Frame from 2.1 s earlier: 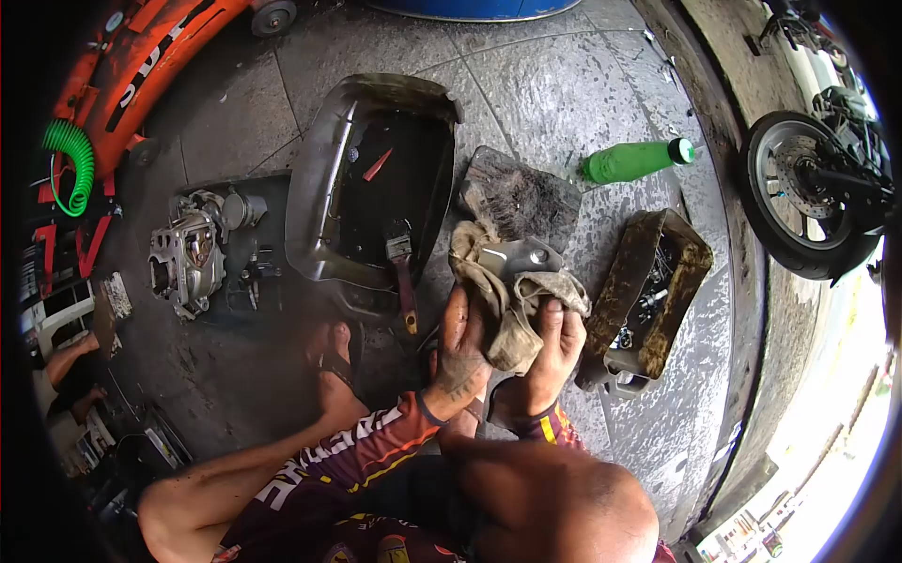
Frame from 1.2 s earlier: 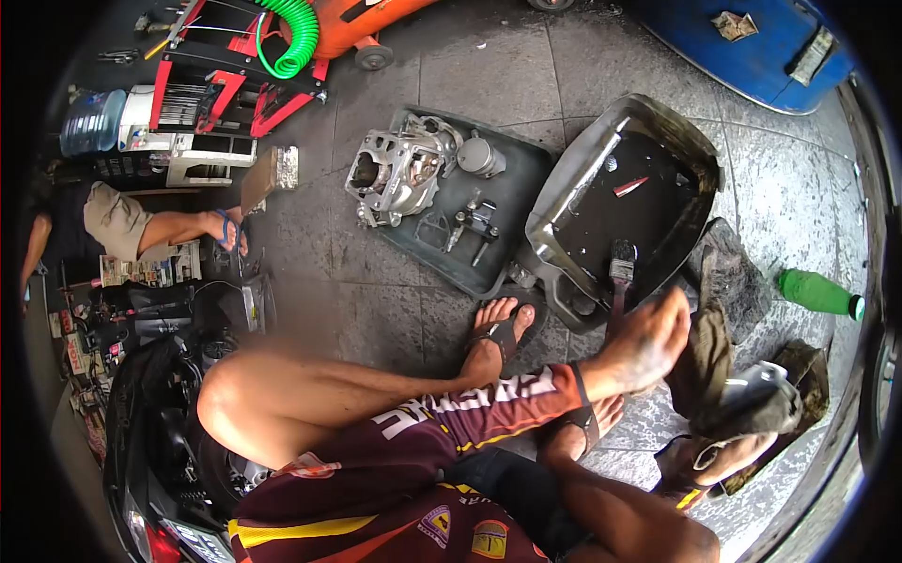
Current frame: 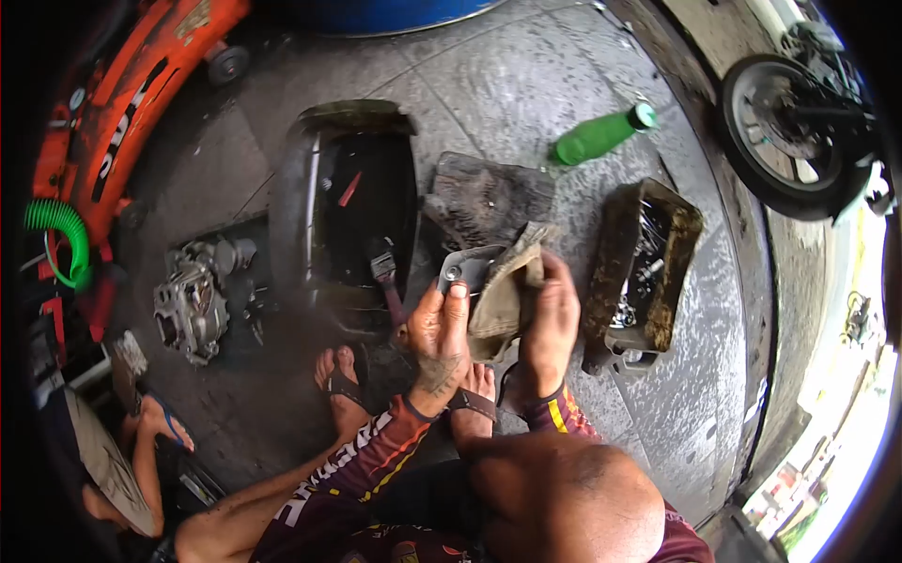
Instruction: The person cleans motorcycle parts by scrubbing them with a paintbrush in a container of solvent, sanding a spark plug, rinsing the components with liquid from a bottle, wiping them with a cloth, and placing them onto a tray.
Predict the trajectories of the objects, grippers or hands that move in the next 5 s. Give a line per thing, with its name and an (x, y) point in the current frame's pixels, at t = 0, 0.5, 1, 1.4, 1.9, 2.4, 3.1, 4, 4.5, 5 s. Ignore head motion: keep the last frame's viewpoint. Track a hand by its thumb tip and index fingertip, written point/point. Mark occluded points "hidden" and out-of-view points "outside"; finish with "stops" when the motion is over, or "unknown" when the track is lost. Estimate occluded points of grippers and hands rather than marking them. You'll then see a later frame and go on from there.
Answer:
squarish silver metal engine cover: (472, 269) (341, 224) (225, 335) (232, 352) (229, 338) hidden hidden hidden hidden hidden
dirty beige cloth: (506, 296) (485, 318) (503, 319) (506, 324) (496, 320) (496, 337) stops
triangular metal plate: hidden hidden hidden hidden hidden hidden (635, 295) (443, 266) (270, 250) (294, 229)
paintbrush with maroon and yellow handle: (389, 289) (389, 289) (389, 289) (389, 289) (389, 289) (389, 289) (389, 289) (382, 276) (378, 270) (362, 223)
left hand: (454, 283)/(470, 292) (335, 187)/(334, 213) (212, 329)/(221, 349) (220, 351)/(226, 371) (250, 377)/(251, 399) (366, 374)/(345, 376) (375, 358)/(344, 361) (354, 253)/(433, 245) (238, 236)/(278, 213) (260, 216)/(301, 198)
right hand: (549, 269)/(529, 258) (515, 333)/(509, 330) (547, 326)/(533, 317) (559, 333)/(558, 315) (535, 324)/(533, 315) (666, 318)/(664, 315) (645, 306)/(660, 305) (478, 284)/(494, 274) (402, 328)/(381, 318) (319, 237)/(322, 223)

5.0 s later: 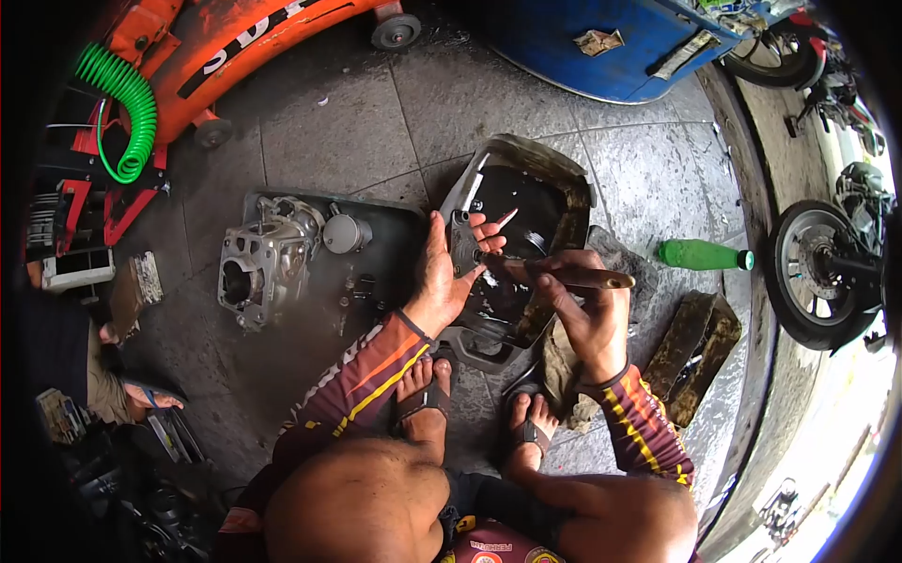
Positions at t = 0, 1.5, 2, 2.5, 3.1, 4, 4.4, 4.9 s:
triangular metal plate: (464, 243) (481, 255) (473, 264) (473, 259) (479, 261) (497, 270) (479, 265) (479, 267)
paintbrush with maroon and yellow handle: (564, 274) (527, 277) (528, 275) (548, 249) (568, 241) (557, 249) (523, 290) (530, 292)
left hand: (431, 214)/(481, 216) (446, 227)/(495, 239) (437, 234)/(478, 242) (442, 230)/(488, 241) (458, 230)/(500, 254) (448, 238)/(495, 251) (441, 226)/(491, 243) (440, 236)/(487, 246)
right hand: (547, 280)/(548, 266) (518, 280)/(513, 267) (520, 286)/(519, 266) (544, 249)/(541, 235) (558, 239)/(558, 236) (551, 252)/(543, 256) (510, 288)/(501, 289) (514, 298)/(509, 287)

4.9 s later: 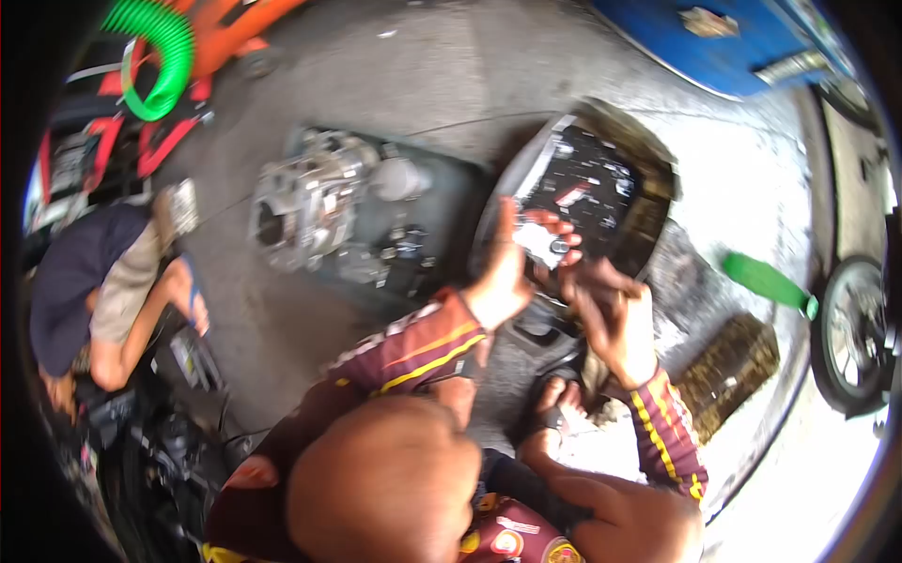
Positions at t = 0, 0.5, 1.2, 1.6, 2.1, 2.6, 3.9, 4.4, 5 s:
paintbrush with maroon and yellow handle: (592, 286) (590, 271) (647, 237) (612, 256) (636, 250) (617, 240) (599, 274) (612, 246) (649, 254)
left hand: (502, 199)/(552, 219) (505, 200)/(558, 218) (523, 189)/(577, 234) (514, 187)/(561, 215) (506, 182)/(553, 207) (520, 190)/(568, 207) (517, 188)/(566, 198) (518, 195)/(554, 200) (525, 203)/(556, 192)
right hand: (575, 292)/(572, 278) (575, 273)/(574, 259) (628, 234)/(629, 230) (599, 256)/(597, 255) (624, 250)/(621, 247) (611, 241)/(611, 232) (585, 273)/(580, 265) (605, 247)/(606, 236) (627, 250)/(623, 244)

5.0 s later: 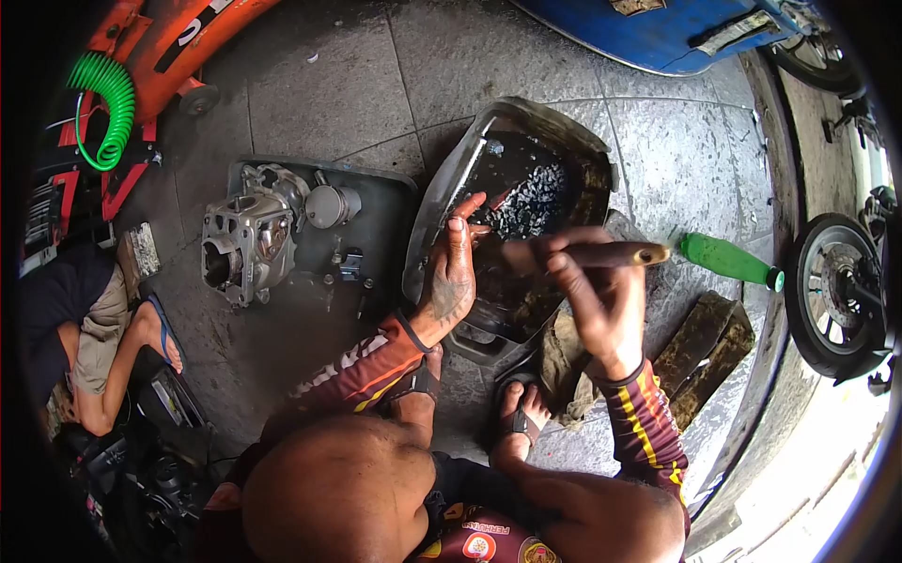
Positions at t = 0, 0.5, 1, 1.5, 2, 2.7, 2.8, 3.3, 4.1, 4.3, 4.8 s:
paintbrush with maroon and yellow handle: (581, 255) (594, 236) (579, 244) (558, 261) (546, 282) (548, 276) (540, 271) (560, 277) (592, 235) (585, 231) (493, 308)
left hand: (448, 218)/(486, 200) (463, 207)/(500, 213) (482, 210)/(513, 211) (475, 214)/(502, 208) (466, 212)/(492, 225) (455, 204)/(528, 220) (439, 202)/(509, 211) (435, 200)/(492, 209) (449, 203)/(513, 247) (448, 201)/(516, 247) (475, 209)/(487, 220)
right hand: (555, 254)/(551, 248) (578, 232)/(575, 231) (570, 242)/(570, 233) (546, 260)/(542, 259) (524, 283)/(522, 271) (524, 277)/(519, 271) (530, 272)/(524, 266) (542, 267)/(535, 258) (583, 229)/(576, 231) (566, 229)/(564, 223) (650, 313)/(657, 290)

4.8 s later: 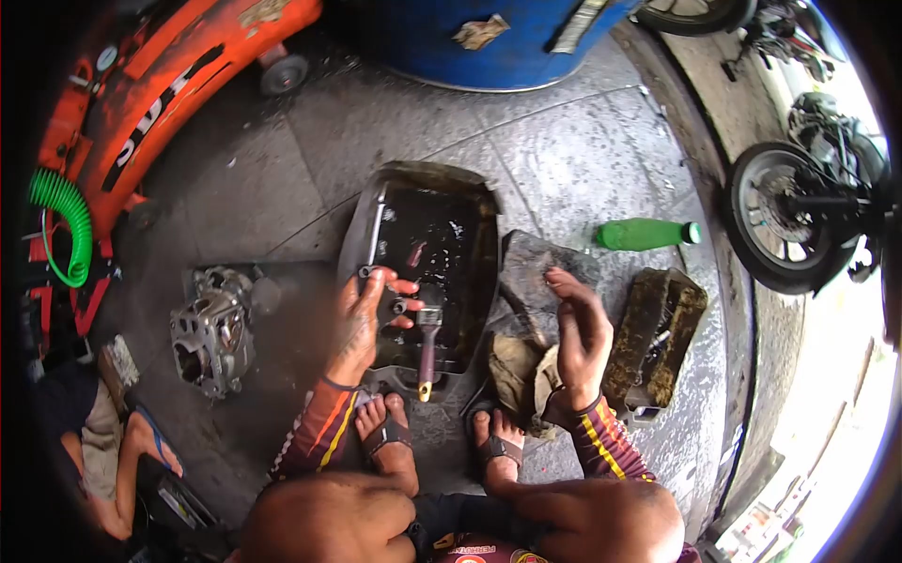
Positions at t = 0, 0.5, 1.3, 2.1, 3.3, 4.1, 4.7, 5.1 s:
triangular metal plate: (383, 293) (399, 308) (415, 276) (413, 277) (411, 300) (404, 280) (411, 280) (409, 295)
green plastic bottle: (645, 234) (637, 218) (536, 337) (537, 356) (520, 370) (527, 371) (585, 348) (665, 269)
left hand: (378, 269)/(394, 275) (365, 275)/(408, 263) (389, 241)/(439, 242) (387, 247)/(422, 245) (401, 255)/(426, 270) (399, 267)/(411, 244) (391, 260)/(424, 251) (399, 272)/(414, 264)
right hand: (562, 310)/(558, 288) (611, 228)/(635, 222) (616, 355)/(614, 302) (616, 368)/(616, 322) (596, 381)/(596, 335) (597, 383)/(597, 334) (600, 386)/(616, 332) (632, 290)/(668, 259)

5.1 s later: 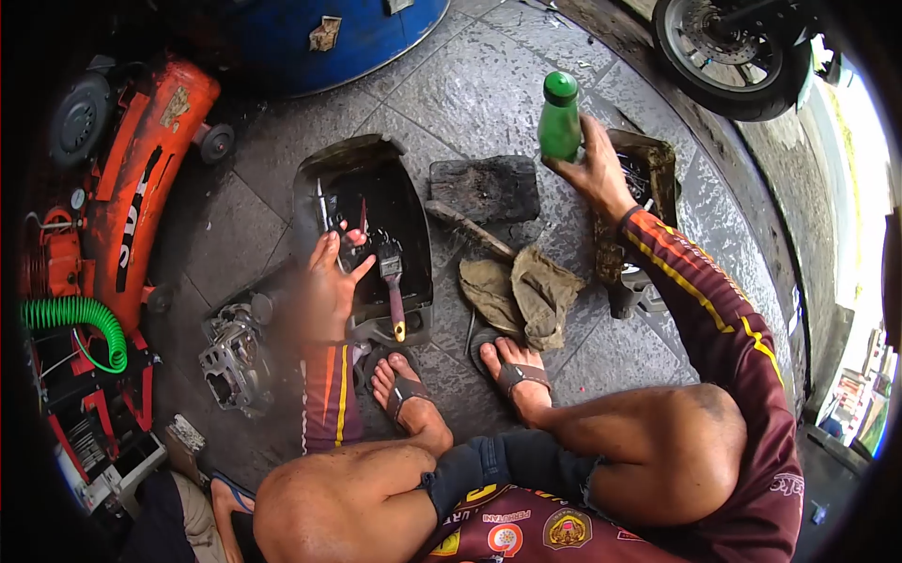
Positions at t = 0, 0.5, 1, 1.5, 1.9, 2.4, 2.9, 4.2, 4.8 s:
dirty beige cloth: (524, 294) (524, 294) (524, 294) (511, 296) (548, 291) (489, 211) (387, 218) (373, 175) (399, 253)
triangular metal plate: (350, 252) (341, 241) (334, 253) (329, 254) (325, 253) (330, 241) (367, 180) hidden hidden
left hand: (331, 236)/(344, 226) (347, 236)/(333, 223) (339, 244)/(338, 230) (300, 236)/(332, 221) (305, 237)/(330, 224) (280, 234)/(336, 208) (335, 248)/(382, 206) (374, 189)/(375, 166) (323, 234)/(390, 184)
right hand: (551, 160)/(573, 114) (544, 141)/(570, 109) (571, 180)/(586, 160) (531, 312)/(534, 298) (542, 243)/(542, 220) (546, 130)/(511, 137) (359, 282)/(392, 89) (390, 198)/(392, 158) (378, 217)/(353, 158)

